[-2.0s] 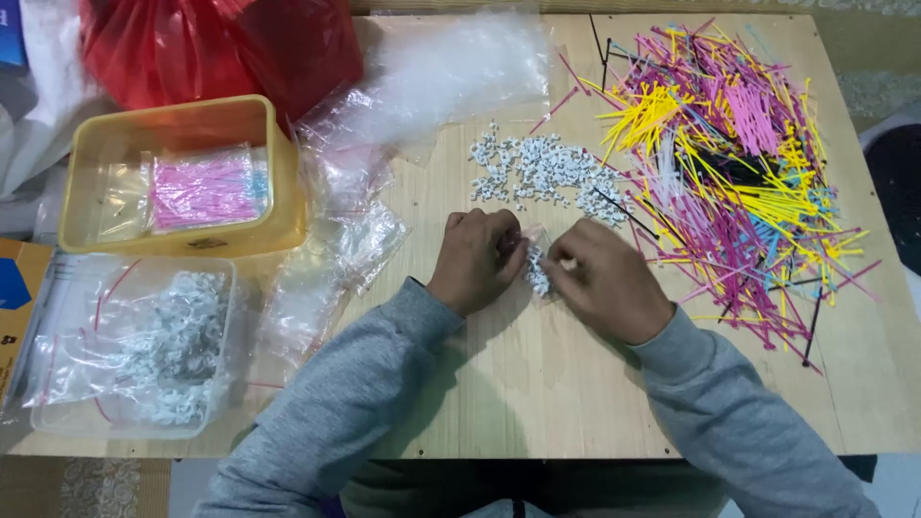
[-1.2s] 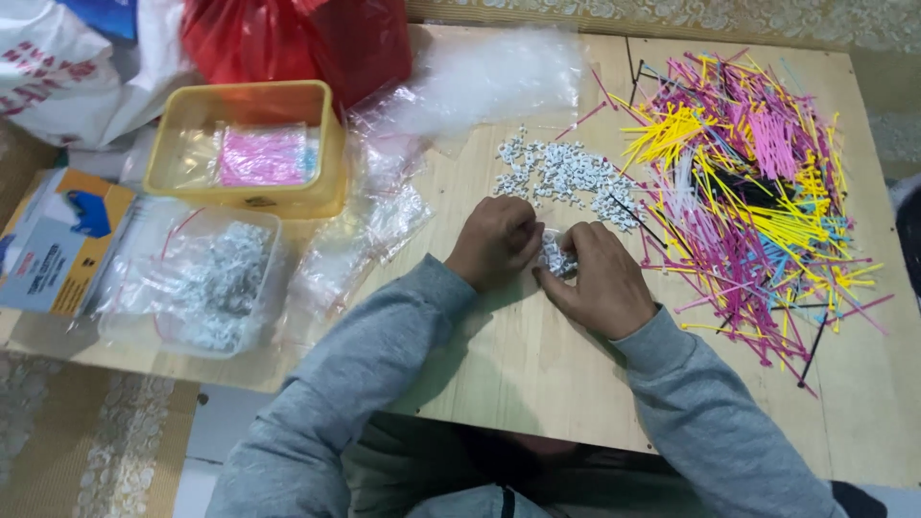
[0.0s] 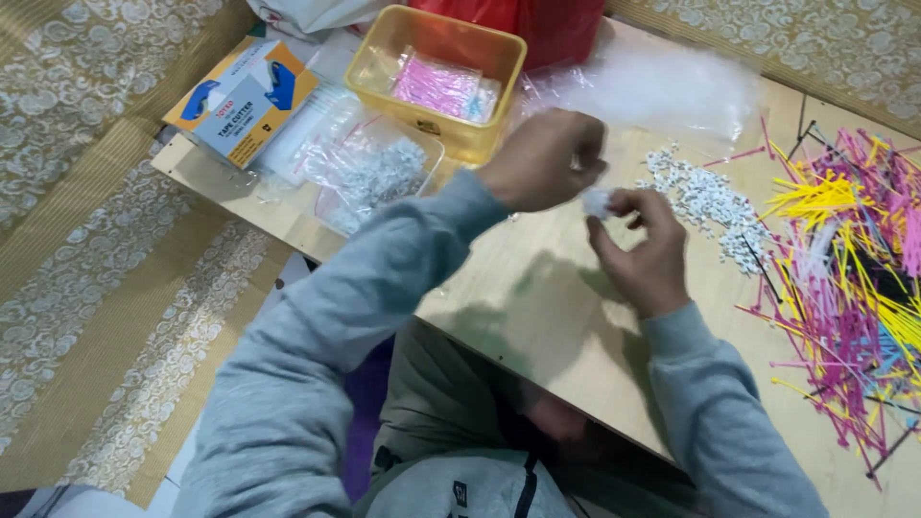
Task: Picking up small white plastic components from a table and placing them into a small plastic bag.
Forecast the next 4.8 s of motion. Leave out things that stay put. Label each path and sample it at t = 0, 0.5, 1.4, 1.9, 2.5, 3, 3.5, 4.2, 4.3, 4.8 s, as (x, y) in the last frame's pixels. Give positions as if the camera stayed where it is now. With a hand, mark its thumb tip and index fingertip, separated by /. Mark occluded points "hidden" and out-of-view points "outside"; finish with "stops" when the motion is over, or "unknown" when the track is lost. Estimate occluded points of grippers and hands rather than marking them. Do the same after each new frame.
small clear bag filled with white clips: (597, 203) (394, 150) hidden hidden hidden hidden hidden hidden hidden hidden
small bunch of white plastic clips: hidden hidden hidden hidden (677, 204) (671, 210) (666, 217) (659, 233) stops
left hand: (596, 168)/(590, 162) (343, 100)/(332, 107) (454, 205)/(451, 192) (615, 223)/(631, 196) (650, 201)/(675, 188) (642, 217)/(672, 198) (641, 229)/(655, 209) (631, 208)/(648, 208) (629, 210)/(649, 201) (634, 210)/(659, 204)
right hand: (590, 219)/(613, 209) (382, 153)/(388, 134) (462, 223)/(462, 214) (708, 223)/(719, 205) (699, 210)/(693, 199) (685, 219)/(683, 212) (672, 225)/(671, 217) (691, 221)/(679, 210) (695, 220)/(683, 202) (700, 226)/(684, 201)

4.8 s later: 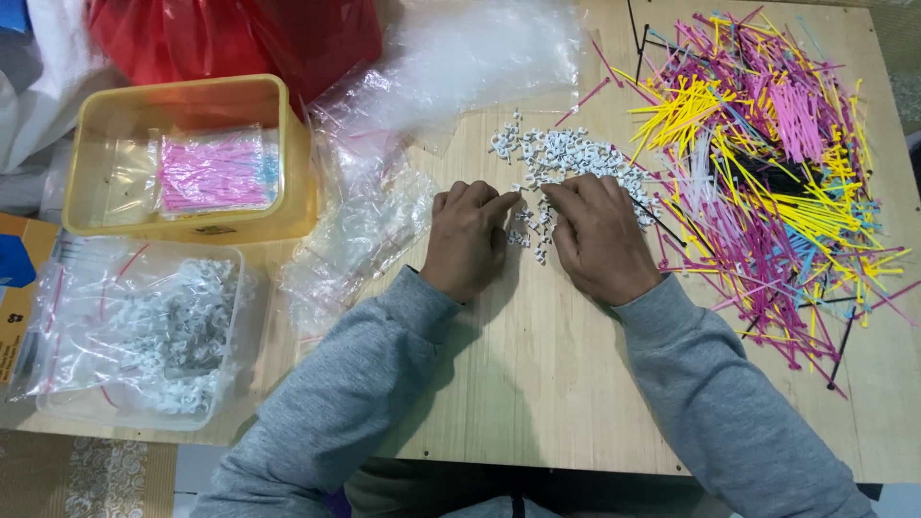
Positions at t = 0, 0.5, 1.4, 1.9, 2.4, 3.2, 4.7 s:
small bunch of white plastic clips: (532, 232) (534, 242) (538, 250) (538, 250) (539, 248) stops
left hand: (493, 222)/(516, 205) (505, 239)/(529, 217) (504, 241)/(525, 221) (500, 233)/(521, 210) (500, 237)/(522, 212) (502, 242)/(533, 226) (509, 249)/(533, 224)
right hand: (566, 215)/(540, 192) (561, 226)/(541, 211) (591, 209)/(576, 182) (582, 225)/(565, 211) (575, 231)/(548, 216) (633, 198)/(604, 187) (597, 215)/(595, 202)

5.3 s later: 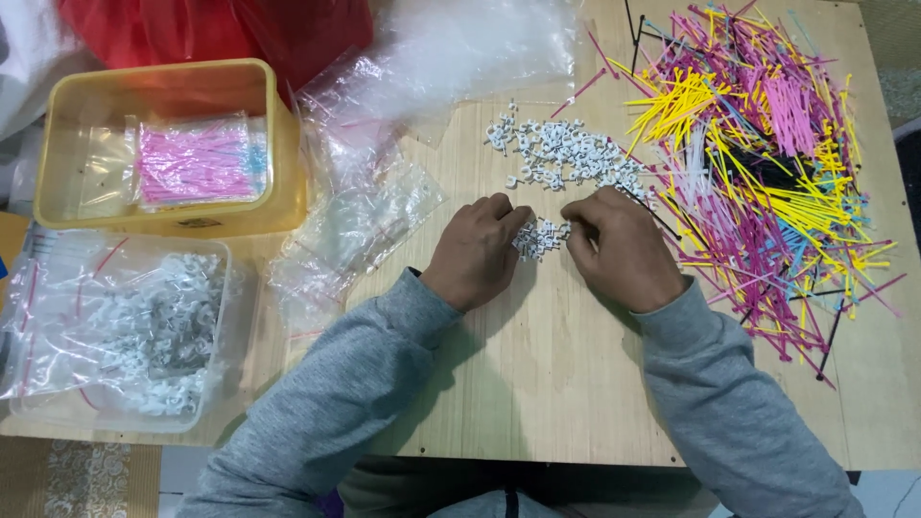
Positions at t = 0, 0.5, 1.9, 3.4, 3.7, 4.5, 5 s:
small bunch of white plastic clips: (541, 237) (541, 237) (545, 246) (536, 258) (536, 260) (540, 272) (540, 272)
left hand: (505, 241)/(526, 214) (510, 252)/(525, 216) (519, 282)/(535, 221) (521, 278)/(528, 246) (522, 282)/(536, 239) (411, 214)/(364, 161) (395, 181)/(393, 130)
right hand: (579, 223)/(564, 215) (609, 211)/(590, 189) (576, 266)/(555, 211) (554, 274)/(539, 234) (549, 272)/(537, 236) (549, 264)/(538, 244) (547, 260)/(538, 242)

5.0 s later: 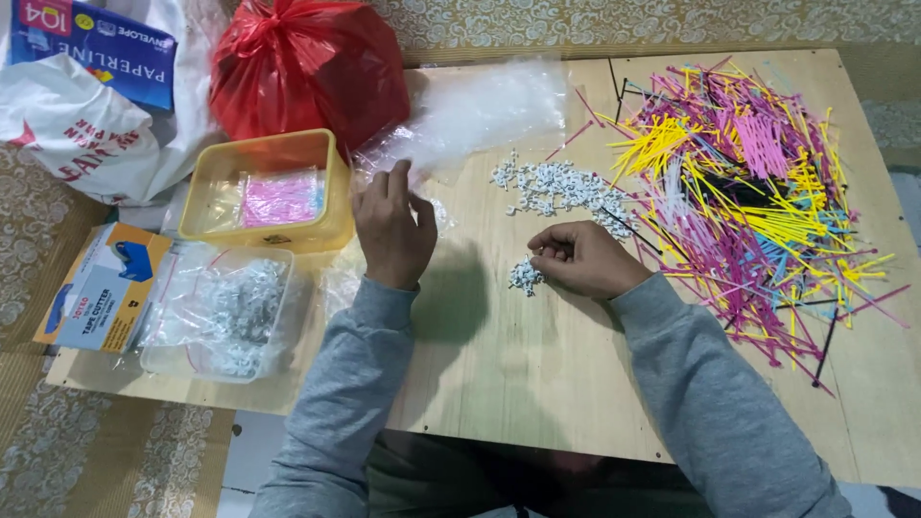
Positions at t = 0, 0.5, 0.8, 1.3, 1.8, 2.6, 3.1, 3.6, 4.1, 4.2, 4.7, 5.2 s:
small clear zip bag: (407, 184) (511, 219) (519, 227) (517, 238) (515, 234) (519, 245) (515, 248) (487, 231) (493, 239) (494, 240) (504, 249) (510, 255)
small bunch of white plastic clips: (525, 276) (525, 276) (525, 276) (525, 276) (525, 276) (525, 276) (525, 276) (527, 266) (521, 271) (521, 272) (529, 259) (519, 251)
left hand: (411, 202)/(408, 163) (484, 221)/(479, 186) (491, 236)/(485, 193) (492, 234)/(491, 193) (484, 230)/(478, 187) (538, 266)/(529, 213) (537, 267)/(525, 219) (509, 234)/(491, 193) (507, 244)/(495, 210) (509, 246)/(497, 213) (520, 260)/(511, 223) (527, 269)/(522, 232)
right hand: (536, 266)/(531, 254) (530, 216)/(527, 225) (530, 223)/(532, 231) (527, 233)/(523, 225) (536, 218)/(540, 217) (532, 222)/(522, 231) (529, 239)/(528, 233) (518, 260)/(513, 230) (528, 278)/(510, 269) (526, 278)/(509, 270) (535, 248)/(529, 239) (521, 241)/(519, 232)

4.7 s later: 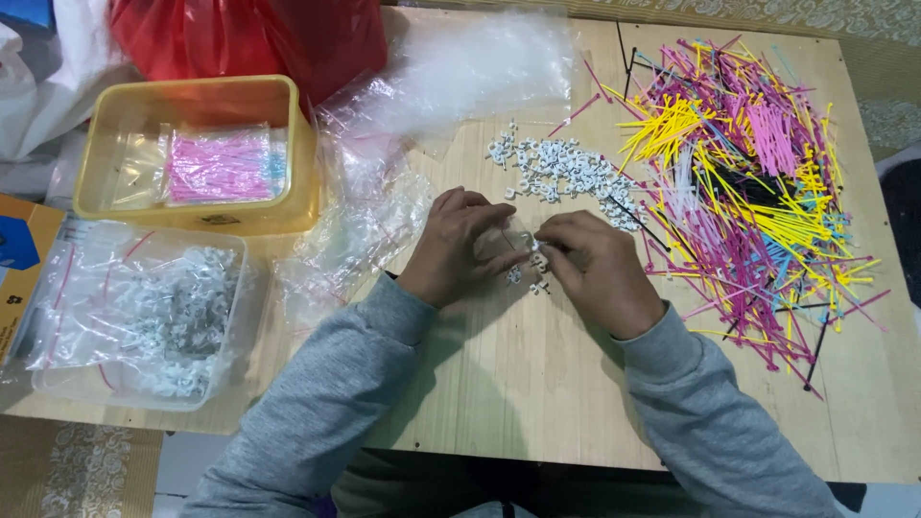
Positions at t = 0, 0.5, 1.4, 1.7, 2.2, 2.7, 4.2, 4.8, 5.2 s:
small clear zip bag: (504, 242) (511, 250) (508, 247) (511, 242) (496, 223) (493, 225) (507, 243) (513, 248) (502, 233)
small bunch of white plastic clips: (535, 258) (531, 252) (530, 259) (535, 267) (528, 266) (523, 278) (542, 272) (540, 276) (541, 281)
left hand: (521, 256)/(513, 213) (530, 267)/(527, 224) (531, 268)/(523, 221) (533, 260)/(523, 215) (526, 234)/(512, 192) (522, 235)/(509, 191) (522, 264)/(525, 216) (534, 268)/(534, 219) (525, 249)/(517, 201)
right hand: (543, 246)/(536, 235) (535, 241)/(532, 229) (530, 241)/(525, 237) (546, 232)/(538, 222) (548, 248)/(545, 226) (494, 311)/(518, 271) (559, 244)/(546, 240) (544, 237)/(538, 218) (510, 302)/(526, 236)

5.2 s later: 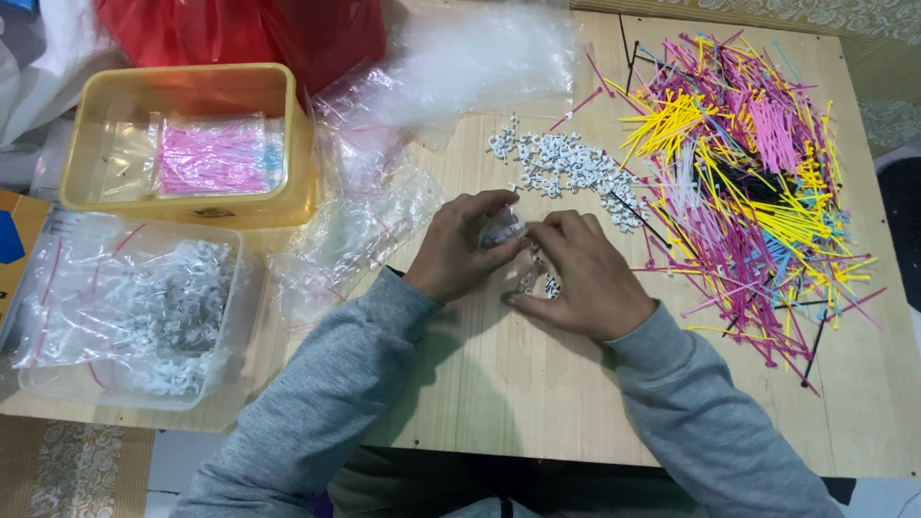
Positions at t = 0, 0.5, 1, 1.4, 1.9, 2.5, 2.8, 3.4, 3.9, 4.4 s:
small clear zip bag: (501, 229) (503, 230) (502, 228) (503, 234) (507, 241) (505, 235) (504, 234) (506, 235) (511, 245) (504, 238)
small bunch of white plastic clips: (540, 278) (548, 275) (530, 260) (529, 266) (541, 255) (504, 238) (502, 236) (504, 237) (507, 248) (501, 241)
left hand: (523, 245)/(516, 197) (525, 248)/(518, 197) (523, 249)/(516, 197) (520, 252)/(518, 204) (518, 261)/(521, 213) (522, 255)/(519, 205) (520, 253)/(518, 202) (520, 255)/(519, 204) (525, 264)/(527, 218) (524, 257)/(523, 208)
right hand: (509, 299)/(525, 232) (545, 309)/(543, 239) (558, 295)/(513, 260) (540, 276)/(527, 273) (554, 255)/(545, 248) (542, 279)/(554, 229) (535, 261)/(528, 256) (548, 279)/(533, 272) (558, 247)/(549, 244) (560, 289)/(559, 254)

